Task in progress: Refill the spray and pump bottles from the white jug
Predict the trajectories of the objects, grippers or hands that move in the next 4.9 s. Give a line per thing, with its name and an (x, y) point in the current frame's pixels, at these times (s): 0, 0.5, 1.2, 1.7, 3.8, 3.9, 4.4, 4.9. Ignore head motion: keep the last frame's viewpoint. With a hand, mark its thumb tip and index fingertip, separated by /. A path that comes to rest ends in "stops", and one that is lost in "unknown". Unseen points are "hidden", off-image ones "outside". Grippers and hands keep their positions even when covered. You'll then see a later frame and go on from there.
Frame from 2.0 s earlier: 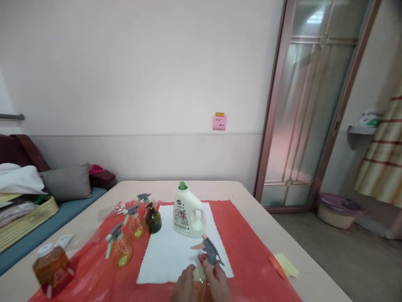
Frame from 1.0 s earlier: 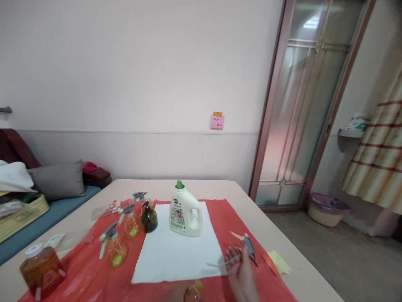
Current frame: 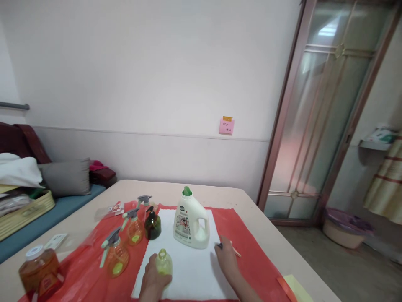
white jug with green spout: (190, 222) (190, 226) (231, 265) (232, 244) (226, 238) stops
clear yellow spray bottle: (164, 266) (162, 261) (170, 266) (182, 261) (179, 257) stops
left hand: (165, 277)/(155, 255) (166, 267)/(155, 251) (174, 276)/(166, 252) (183, 261)/(172, 246) unknown
right hand: (214, 238)/(216, 233) (198, 218)/(201, 217) (252, 251)/(242, 243) (246, 233)/(237, 230) (239, 232)/(241, 230) stops

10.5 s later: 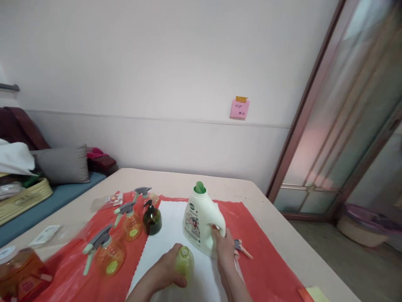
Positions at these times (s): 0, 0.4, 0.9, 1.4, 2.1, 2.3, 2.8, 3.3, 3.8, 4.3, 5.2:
clear yellow spray bottle: hidden (188, 264) (207, 269) (211, 265) (216, 259) (214, 259) (216, 264) (216, 263) (216, 263) (217, 263) (215, 260)
grey and orange spray head: (238, 246) (234, 246) (233, 245) (269, 223) (233, 230) (230, 231) (232, 229) (231, 232) (230, 234) (235, 237) (230, 235)

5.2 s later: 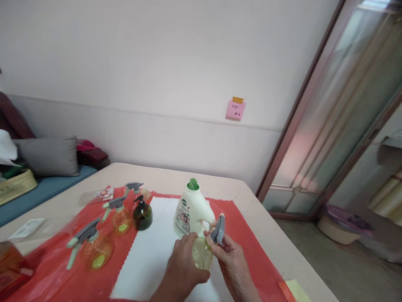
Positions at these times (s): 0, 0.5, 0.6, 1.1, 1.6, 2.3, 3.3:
clear yellow spray bottle: (202, 254) (205, 262) (204, 263) (202, 254) (212, 259) (221, 256) (230, 259)
grey and orange spray head: (218, 231) (219, 230) (218, 230) (221, 231) (237, 227) (251, 228) (256, 226)
left hand: (203, 275)/(199, 241) (210, 285)/(204, 252) (209, 283)/(202, 251) (203, 270)/(196, 237) (199, 242)/(207, 247) (229, 282)/(203, 241) (218, 257)/(219, 244)
right hand: (212, 244)/(209, 229) (217, 248)/(211, 233) (215, 247)/(209, 230) (211, 239)/(208, 232) (227, 234)/(224, 229) (242, 232)/(238, 228) (251, 233)/(246, 227)

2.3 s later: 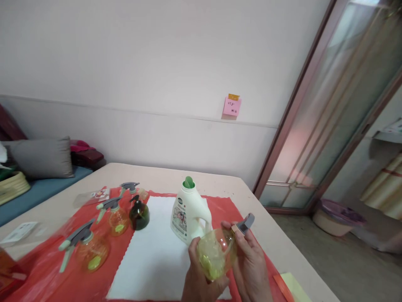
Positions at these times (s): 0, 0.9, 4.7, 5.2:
clear yellow spray bottle: (215, 253) (224, 256) (218, 210) (218, 210)
grey and orange spray head: (246, 224) (250, 222) (223, 194) (223, 194)
clear yellow spray bottle: (94, 253) (94, 253) hidden (184, 270)
grey and green spray head: (80, 234) (80, 234) (177, 247) (177, 236)
left hand: (225, 278)/(199, 238) (213, 255)/(215, 241) (179, 250)/(174, 249) (170, 248)/(169, 230)
right hand: (236, 229)/(233, 225) (245, 229)/(241, 224) unknown

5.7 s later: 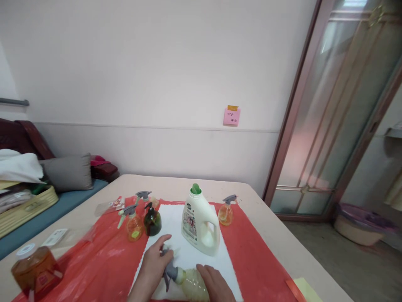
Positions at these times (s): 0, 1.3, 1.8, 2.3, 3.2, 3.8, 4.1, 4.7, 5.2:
white jug with green spout: (199, 222) (199, 222) (197, 222) (212, 228) (254, 245) (256, 245) (257, 246) (261, 248) (261, 248)
clear yellow spray bottle: (195, 285) (195, 260) (170, 241) (184, 247) (191, 254) (192, 257) stops
grey and green spray head: (170, 271) (153, 259) stops
left hand: (173, 250)/(172, 238) (205, 262)/(195, 245) (174, 232)/(163, 229) (188, 255)/(180, 234) (193, 272)/(188, 242) (194, 276)/(190, 245) (194, 278)/(191, 246) stops
right hand: (198, 301)/(196, 264) (200, 289)/(200, 248) (198, 221)/(208, 217) unknown

